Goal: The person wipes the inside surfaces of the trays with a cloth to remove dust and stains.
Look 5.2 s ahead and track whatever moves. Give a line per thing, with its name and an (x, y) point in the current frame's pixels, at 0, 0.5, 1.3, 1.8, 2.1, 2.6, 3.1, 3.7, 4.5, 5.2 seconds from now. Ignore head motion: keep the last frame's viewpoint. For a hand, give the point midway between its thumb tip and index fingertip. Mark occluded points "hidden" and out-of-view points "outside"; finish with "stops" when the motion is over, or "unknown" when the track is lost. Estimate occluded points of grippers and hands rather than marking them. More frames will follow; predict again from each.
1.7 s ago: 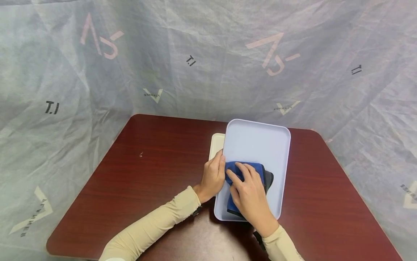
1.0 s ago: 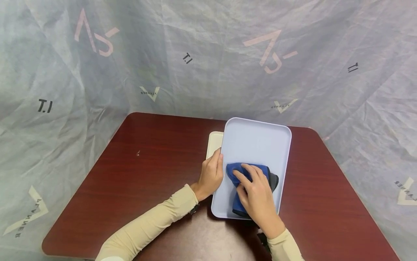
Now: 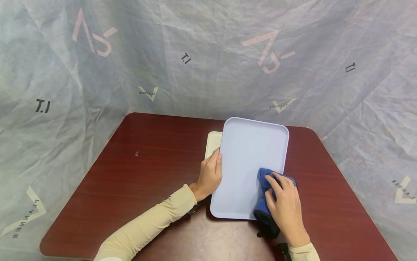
blue and gray cloth: (275, 199) (272, 198) (244, 192) (245, 197) (246, 197) (265, 198) (276, 202) (274, 205) (244, 198) (244, 203)
right hand: (269, 182) (264, 181) (227, 180) (227, 187) (230, 186) (254, 183) (270, 185) (267, 188) (229, 186) (229, 192)

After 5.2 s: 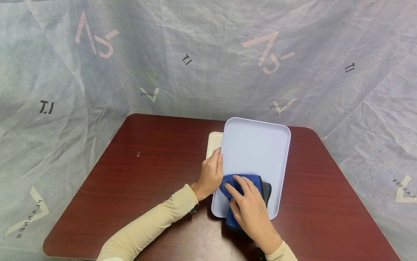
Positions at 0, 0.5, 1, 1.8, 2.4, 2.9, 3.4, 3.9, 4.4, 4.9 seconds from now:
blue and gray cloth: (245, 202) (265, 204) (272, 206) (261, 208) (241, 206) (240, 210) (249, 210) (261, 215) (269, 218) (265, 218)
right hand: (230, 191) (255, 188) (266, 189) (249, 193) (225, 192) (224, 198) (234, 197) (252, 196) (261, 198) (254, 199)

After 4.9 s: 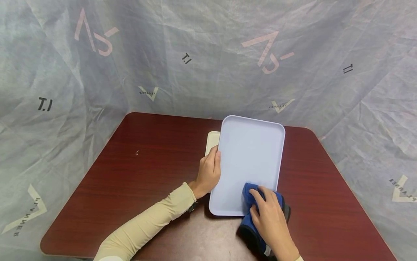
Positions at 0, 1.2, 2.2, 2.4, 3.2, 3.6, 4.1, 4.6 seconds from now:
blue and gray cloth: (263, 217) (236, 216) (265, 220) (270, 221) (264, 222) (246, 219) (235, 219) (240, 219)
right hand: (252, 198) (219, 205) (254, 202) (259, 203) (249, 206) (230, 205) (218, 208) (225, 208)

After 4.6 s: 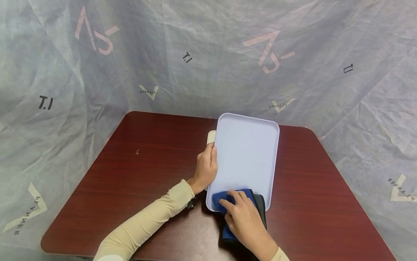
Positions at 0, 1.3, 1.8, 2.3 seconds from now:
blue and gray cloth: (240, 217) (270, 224) (256, 224) (232, 222)
right hand: (225, 206) (255, 208) (241, 209) (215, 209)

